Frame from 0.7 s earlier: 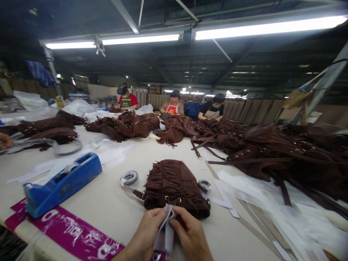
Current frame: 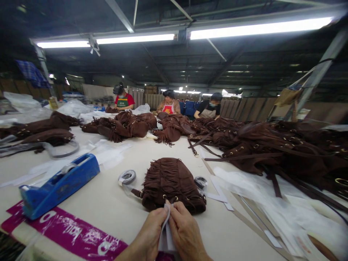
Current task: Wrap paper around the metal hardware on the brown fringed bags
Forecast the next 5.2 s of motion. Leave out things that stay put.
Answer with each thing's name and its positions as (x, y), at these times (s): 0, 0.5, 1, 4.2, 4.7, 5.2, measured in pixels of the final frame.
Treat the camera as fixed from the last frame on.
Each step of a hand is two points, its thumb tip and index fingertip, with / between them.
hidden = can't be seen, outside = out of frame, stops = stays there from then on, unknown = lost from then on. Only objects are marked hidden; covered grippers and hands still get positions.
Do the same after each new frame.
white tissue paper wrap: (167, 226) (167, 225) (166, 224) (173, 222) (170, 221) (171, 225)
left hand: (174, 207)/(175, 213) (173, 207)/(171, 212) (172, 202)/(170, 214) (179, 215)/(176, 226) (180, 222)/(175, 228) (176, 214)/(172, 229)
right hand: (169, 214)/(162, 204) (170, 220)/(169, 192) (169, 208)/(171, 193) unknown

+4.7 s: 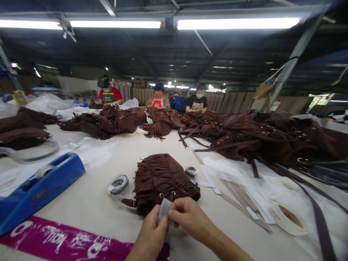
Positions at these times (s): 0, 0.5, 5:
left hand: (173, 213)/(169, 218) (170, 205)/(167, 219) (136, 157)/(140, 158)
right hand: (173, 216)/(174, 223) (174, 226)/(171, 224) (182, 165)/(176, 165)

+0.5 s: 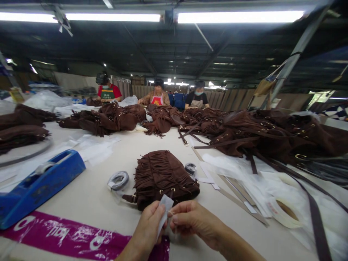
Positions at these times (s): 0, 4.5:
left hand: (169, 200)/(166, 214) (135, 154)/(139, 155)
right hand: (173, 220)/(170, 218) (181, 161)/(175, 162)

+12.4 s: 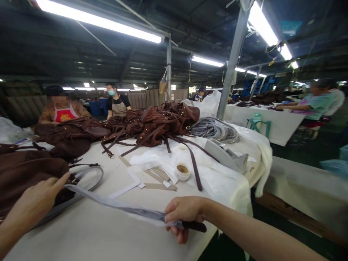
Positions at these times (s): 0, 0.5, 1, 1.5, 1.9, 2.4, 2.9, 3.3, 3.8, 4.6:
long strap in translucent paper sleeve: (111, 204) (111, 184) (98, 181) (95, 184) (90, 193) (82, 190) (79, 191) (77, 202) (79, 204) (71, 214)
right hand: (167, 225)/(169, 229) (165, 210)/(165, 223) (171, 205)/(155, 195) (156, 224)/(160, 227) (155, 217)/(156, 222) (146, 218)/(144, 225) unknown

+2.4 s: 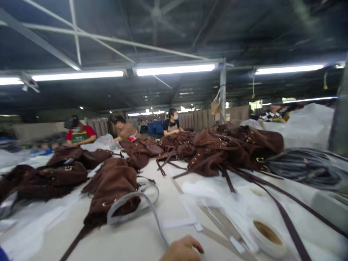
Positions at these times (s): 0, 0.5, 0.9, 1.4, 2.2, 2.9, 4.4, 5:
long strap in translucent paper sleeve: (148, 201) (146, 201) (144, 211) (144, 213) (139, 219) (139, 221) (125, 253) (127, 249)
left hand: outside outside outside outside outside outside (186, 258)/(191, 257) (181, 248)/(186, 251)

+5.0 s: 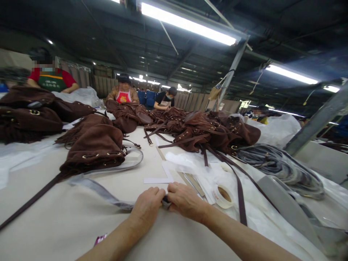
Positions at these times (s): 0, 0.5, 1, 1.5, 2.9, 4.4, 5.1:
long strap in translucent paper sleeve: (109, 197) (108, 193) (102, 203) (104, 195) (98, 204) (101, 212) (102, 210)
left hand: (159, 200)/(162, 202) (155, 205)/(159, 208) (148, 201)/(153, 202) (156, 206)/(156, 210) (144, 200)/(151, 200) (146, 200)/(154, 200) (153, 207)/(153, 212)
right hand: (169, 208)/(170, 205) (166, 210)/(164, 209) (161, 203)/(164, 203) (164, 207)/(163, 205) (158, 209)/(159, 208) (160, 203)/(162, 202) (161, 212)/(161, 210)

